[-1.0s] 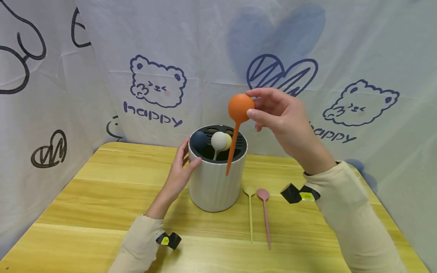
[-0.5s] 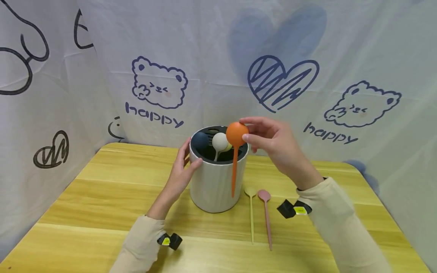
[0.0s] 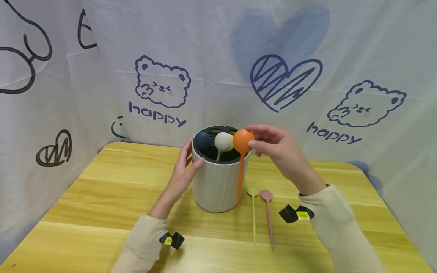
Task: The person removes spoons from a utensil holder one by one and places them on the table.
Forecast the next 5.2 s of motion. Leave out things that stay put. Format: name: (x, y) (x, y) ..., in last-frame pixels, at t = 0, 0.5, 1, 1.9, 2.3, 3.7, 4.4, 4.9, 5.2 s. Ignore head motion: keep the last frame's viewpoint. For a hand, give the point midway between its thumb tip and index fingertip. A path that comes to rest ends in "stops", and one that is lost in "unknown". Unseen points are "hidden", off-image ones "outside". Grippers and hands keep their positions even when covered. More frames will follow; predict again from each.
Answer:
orange plastic spoon: (242, 163) (245, 177) (251, 189) (266, 204) (274, 209) (286, 215) stops
right hand: (245, 139) (249, 149) (253, 162) (262, 173) (268, 178) (277, 186) stops

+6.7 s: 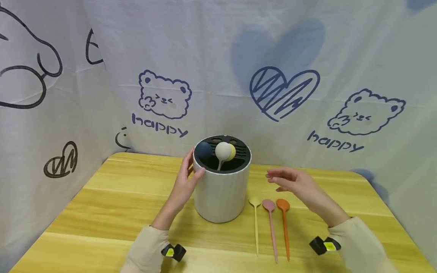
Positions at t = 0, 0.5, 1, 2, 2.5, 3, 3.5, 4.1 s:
yellow plastic spoon: (233, 153) (233, 153) (233, 153) (232, 154) (229, 154) (223, 157) (227, 151) (239, 129)
right hand: (266, 173) (247, 156) (236, 142) (227, 150) (226, 149) (230, 139) (236, 126) (245, 104)

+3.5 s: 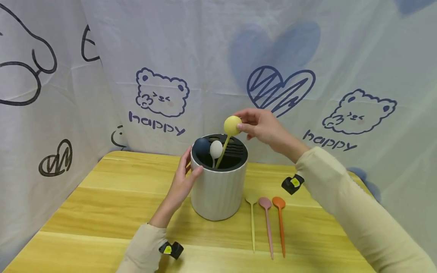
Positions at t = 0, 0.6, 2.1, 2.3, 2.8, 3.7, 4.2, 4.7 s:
yellow plastic spoon: (224, 149) (236, 127) (258, 131) (259, 142) (258, 170) (257, 201) (264, 211) (281, 220)
right hand: (233, 124) (242, 102) (261, 107) (261, 117) (256, 140) (253, 168) (257, 176) (270, 186)

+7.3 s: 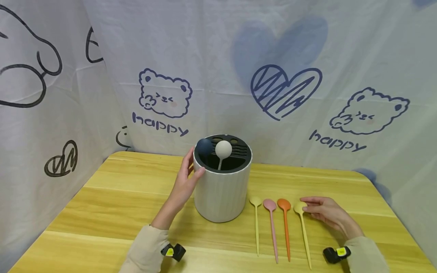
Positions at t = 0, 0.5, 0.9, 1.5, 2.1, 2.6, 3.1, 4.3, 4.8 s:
right hand: (295, 200) (294, 200) (293, 199) (296, 197) (290, 184) (270, 173) (255, 154) (226, 144) (221, 146)

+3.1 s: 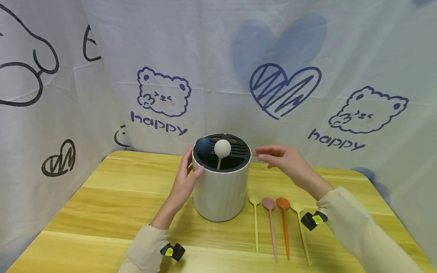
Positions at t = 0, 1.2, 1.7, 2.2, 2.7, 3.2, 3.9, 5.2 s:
white plastic spoon: (220, 159) (220, 159) (217, 160) (217, 160) (220, 158) (221, 156) (226, 136) (246, 145)
right hand: (254, 153) (225, 144) (220, 145) (220, 146) (224, 143) (226, 137) (232, 111) (252, 111)

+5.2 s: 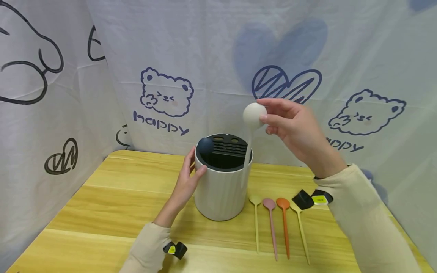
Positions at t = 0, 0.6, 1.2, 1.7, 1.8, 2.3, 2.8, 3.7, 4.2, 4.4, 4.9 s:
white plastic spoon: (249, 144) (256, 174) (262, 196) (271, 207) (274, 209) (295, 221) (313, 225) (318, 226) (317, 229) stops
right hand: (255, 111) (259, 144) (262, 162) (270, 172) (273, 174) (288, 184) (305, 188) (311, 194) (308, 199) (306, 200) (305, 203)

